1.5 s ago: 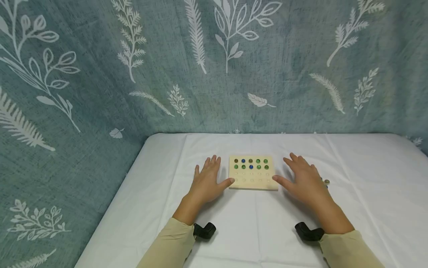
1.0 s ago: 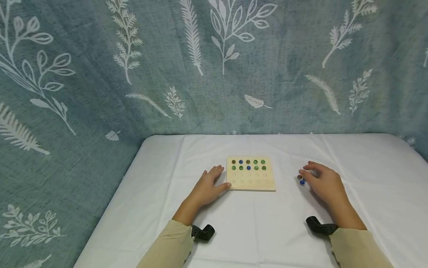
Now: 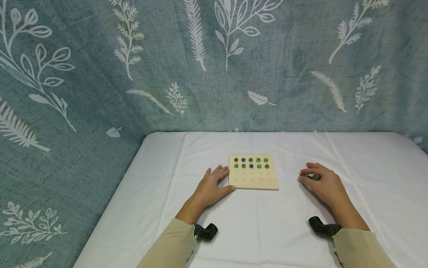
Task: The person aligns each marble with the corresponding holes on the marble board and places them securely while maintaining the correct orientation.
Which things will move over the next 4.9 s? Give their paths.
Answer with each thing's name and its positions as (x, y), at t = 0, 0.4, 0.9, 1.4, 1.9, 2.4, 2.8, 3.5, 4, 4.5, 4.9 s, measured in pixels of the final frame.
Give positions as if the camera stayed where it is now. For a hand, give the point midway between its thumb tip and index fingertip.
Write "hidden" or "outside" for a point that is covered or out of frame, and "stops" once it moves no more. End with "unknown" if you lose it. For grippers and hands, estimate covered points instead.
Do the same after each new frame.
amber glass marble: (302, 174) (296, 172) (290, 169) (283, 165) (243, 164) (236, 172) stops
right hand: (301, 172) (300, 173) (300, 172) (285, 162) (246, 161) (238, 170) (237, 172) (242, 168) (276, 163) (307, 166) (308, 172)

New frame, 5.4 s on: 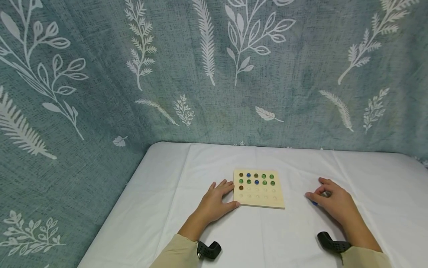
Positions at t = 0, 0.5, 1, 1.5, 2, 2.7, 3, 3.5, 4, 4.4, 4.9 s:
green glass marble: hidden hidden hidden (305, 189) (292, 186) (264, 184) (249, 188) (243, 193) stops
right hand: (311, 192) (311, 193) (310, 190) (305, 185) (294, 184) (266, 184) (253, 186) (246, 191) (244, 193) (246, 192) (267, 186)

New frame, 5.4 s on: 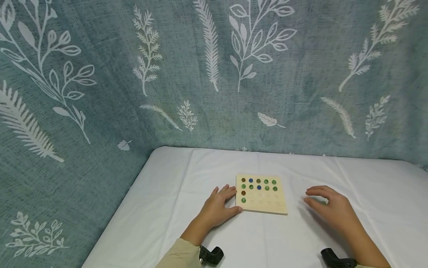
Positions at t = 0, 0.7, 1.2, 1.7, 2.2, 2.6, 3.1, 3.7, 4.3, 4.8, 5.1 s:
blue glass marble: (318, 204) (318, 204) (318, 204) (319, 203) (317, 198) (299, 193) (266, 191) (253, 192) stops
right hand: (305, 193) (318, 199) (317, 199) (317, 198) (315, 194) (299, 190) (268, 189) (255, 190) stops

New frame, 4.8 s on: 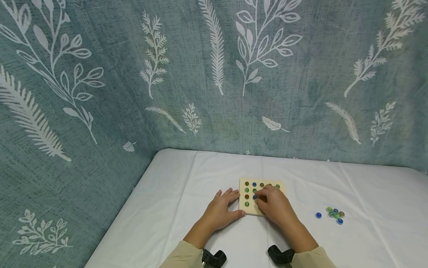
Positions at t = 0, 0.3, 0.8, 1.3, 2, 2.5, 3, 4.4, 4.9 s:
deep blue glass marble: (318, 215) (318, 215) (318, 215) (318, 215) (318, 215) (319, 215) (319, 214) (278, 199) (263, 197)
right hand: (259, 195) (259, 195) (270, 193) (298, 197) (317, 210) (317, 212) (318, 211) (280, 198) (266, 195)

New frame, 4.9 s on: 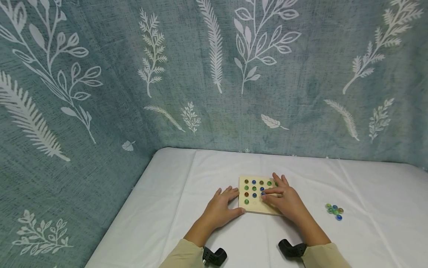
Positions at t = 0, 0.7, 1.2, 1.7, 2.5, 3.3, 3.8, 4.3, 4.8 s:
right hand: (265, 192) (264, 193) (265, 193) (287, 189) (329, 198) (324, 204) stops

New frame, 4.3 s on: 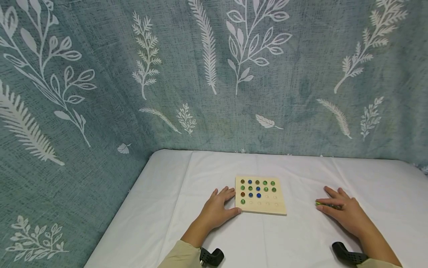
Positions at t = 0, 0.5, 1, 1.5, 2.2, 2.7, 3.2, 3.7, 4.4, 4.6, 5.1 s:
yellow-green glass marble: (318, 203) (317, 203) (311, 200) (310, 201) (297, 195) (276, 193) (267, 195) stops
right hand: (317, 200) (316, 201) (311, 199) (309, 200) (296, 193) (277, 192) (269, 193) (268, 194) (271, 193) (274, 192) (301, 191)

